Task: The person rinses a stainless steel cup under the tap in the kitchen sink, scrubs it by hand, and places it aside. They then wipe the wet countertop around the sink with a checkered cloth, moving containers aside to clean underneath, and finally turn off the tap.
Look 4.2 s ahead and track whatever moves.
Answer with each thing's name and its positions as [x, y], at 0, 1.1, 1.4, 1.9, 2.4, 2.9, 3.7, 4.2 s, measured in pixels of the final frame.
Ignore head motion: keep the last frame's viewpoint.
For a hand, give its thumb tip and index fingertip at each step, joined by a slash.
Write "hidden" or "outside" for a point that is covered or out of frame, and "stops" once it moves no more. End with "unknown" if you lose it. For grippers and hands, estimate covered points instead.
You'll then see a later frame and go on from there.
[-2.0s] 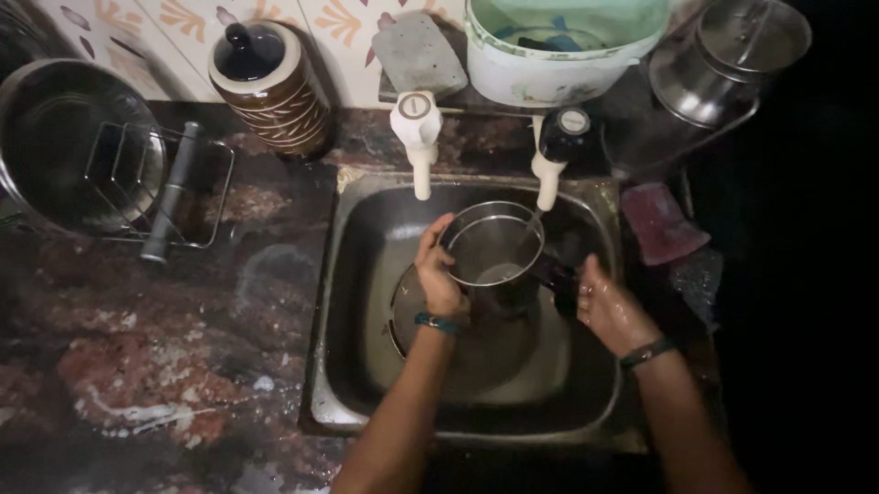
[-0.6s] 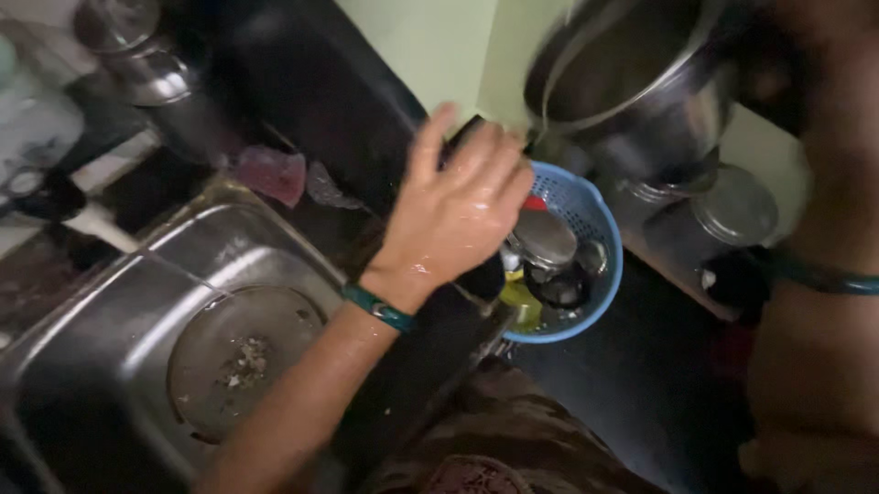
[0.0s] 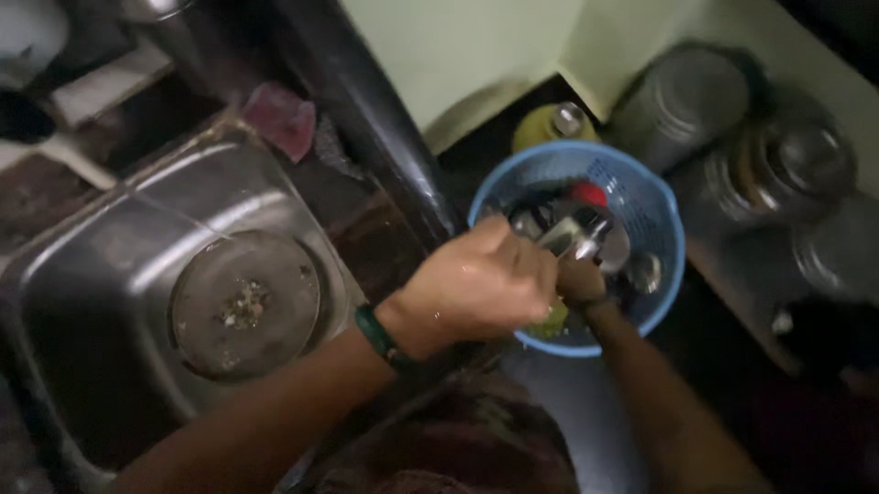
pink scouring pad: [280, 119] [280, 119] [298, 140] outside hidden hidden hidden hidden
grey steel wool scrubber: [336, 148] [318, 155] [312, 157] outside hidden hidden hidden hidden
left hand: [536, 268]/[516, 270] [337, 168]/[332, 125] [330, 171]/[336, 156] outside outside outside outside/[23, 485] [12, 287]/outside

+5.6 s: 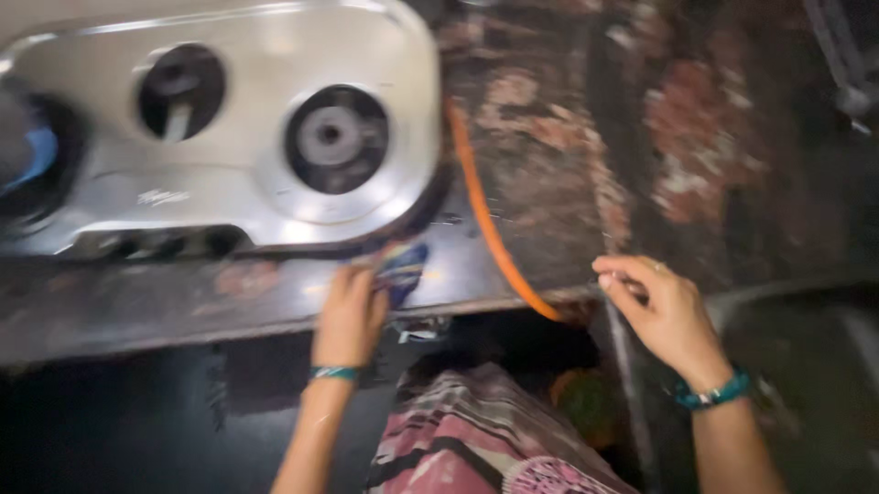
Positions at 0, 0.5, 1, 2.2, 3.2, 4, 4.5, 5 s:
blue checkered cloth: [394, 272] [677, 288] [589, 209] [814, 299] [870, 240] [870, 240] hidden hidden
left hand: [384, 292]/[376, 279] [540, 192]/[539, 196] [518, 129]/[523, 109] [604, 89]/[614, 82] outside outside [714, 72]/outside outside
right hand: [607, 281]/[603, 266] [761, 260]/[770, 268] [515, 245]/[497, 204] [820, 256]/outside outside outside [691, 40]/outside outside

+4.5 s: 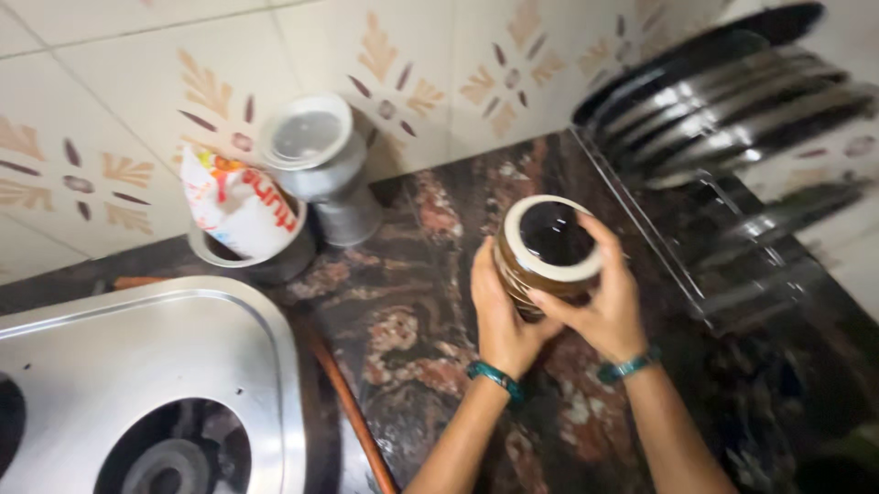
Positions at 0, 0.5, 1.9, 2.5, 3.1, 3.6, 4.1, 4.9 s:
blue checkered cloth: hidden hidden [615, 294] [785, 452] [677, 453] outside outside outside
brown patterned ceramic jar: [545, 257] [438, 172] [447, 189] [447, 189] [447, 189] hidden hidden hidden
wire rack holding steel plates: [728, 151] [728, 151] [705, 160] [721, 165] [691, 176] [758, 233] stops
left hand: [565, 310]/[490, 239] [469, 212]/[396, 173] [769, 273]/[780, 277] [779, 265]/[791, 266] [758, 294]/[765, 263] [862, 480]/outside outside outside
right hand: [536, 294]/[583, 216] [441, 207]/[458, 133] [559, 302]/[565, 268] [833, 372]/[875, 357] [580, 428]/[615, 392] outside outside outside

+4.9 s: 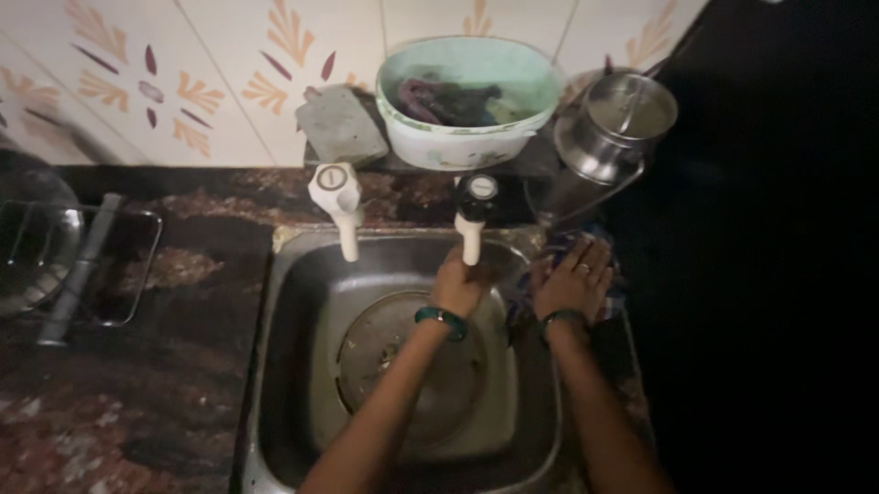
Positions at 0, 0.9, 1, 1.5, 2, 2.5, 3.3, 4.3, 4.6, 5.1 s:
blue checkered cloth: [566, 277] [327, 183] [291, 224] [412, 348] [428, 347] [457, 359] [435, 335] [740, 306] stops
left hand: [487, 271]/[478, 250] [304, 296]/[312, 290] [312, 308]/[347, 313] [429, 332]/[439, 338] [441, 348]/[448, 348] [476, 393]/[476, 390] [424, 364]/[426, 349] [566, 407]/[568, 381] outside outside
right hand: [543, 261]/[591, 234] [304, 216]/[311, 186] [292, 238]/[289, 219] [435, 305]/[426, 288] [505, 267]/[499, 264] [436, 321]/[429, 325] [457, 327]/[452, 315] outside outside outside

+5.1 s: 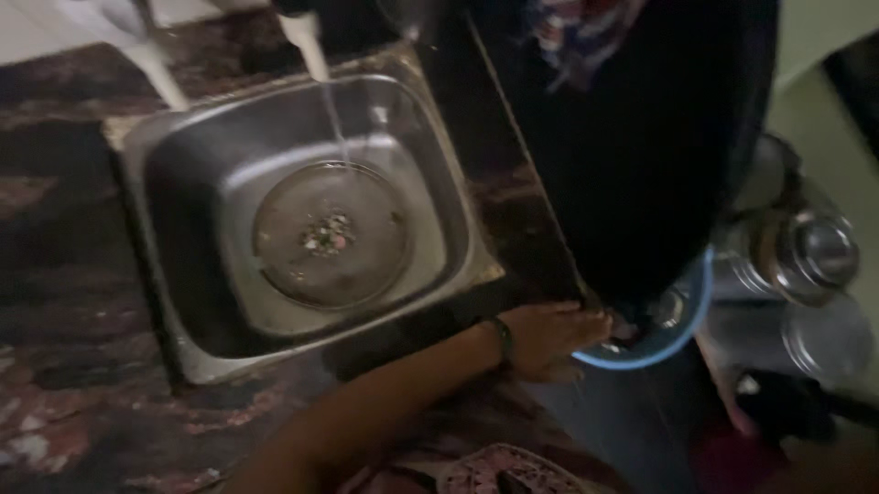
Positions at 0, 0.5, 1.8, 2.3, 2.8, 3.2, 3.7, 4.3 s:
left hand: [575, 376]/[609, 331] [351, 240]/[351, 192] [245, 164]/[188, 134] [385, 120]/[360, 93] [456, 251]/[466, 230] [380, 311]/[399, 303] [235, 131]/[219, 100] [257, 322]/[216, 303]
right hand: [745, 346]/[735, 331] [404, 185]/[391, 184] [360, 87]/[349, 87] [358, 92]/[332, 86] [409, 132]/[397, 144] [357, 89]/[342, 89] [359, 86]/[339, 88] [363, 94]/[340, 95]

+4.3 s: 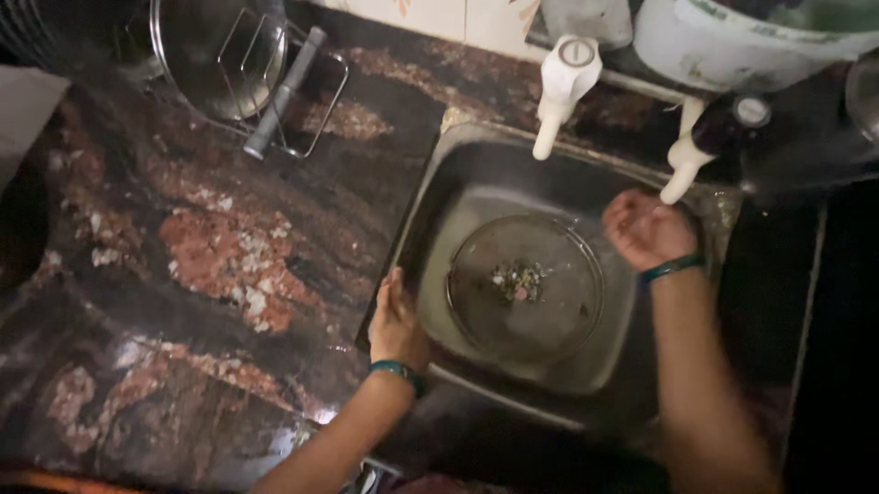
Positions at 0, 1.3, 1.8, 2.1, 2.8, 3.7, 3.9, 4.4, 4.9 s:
round mesh strainer: [523, 290] [523, 290] [523, 290] [523, 290] [523, 290] [510, 286] [566, 281] [592, 282] [498, 227]
left hand: [420, 315]/[404, 278] [683, 287]/[700, 260] [553, 415]/[583, 438] [424, 302]/[435, 308] [492, 327]/[490, 328] [502, 227]/[485, 224] [569, 215]/[560, 202] [651, 251]/[646, 226] [519, 171]/[504, 157]
right hand: [651, 206]/[629, 194] [685, 233]/[666, 223] [660, 420]/[638, 423] outside/[587, 433] [626, 200]/[610, 201] [629, 205]/[610, 199] [614, 228]/[601, 226] [693, 151]/[714, 96] [633, 212]/[629, 211]

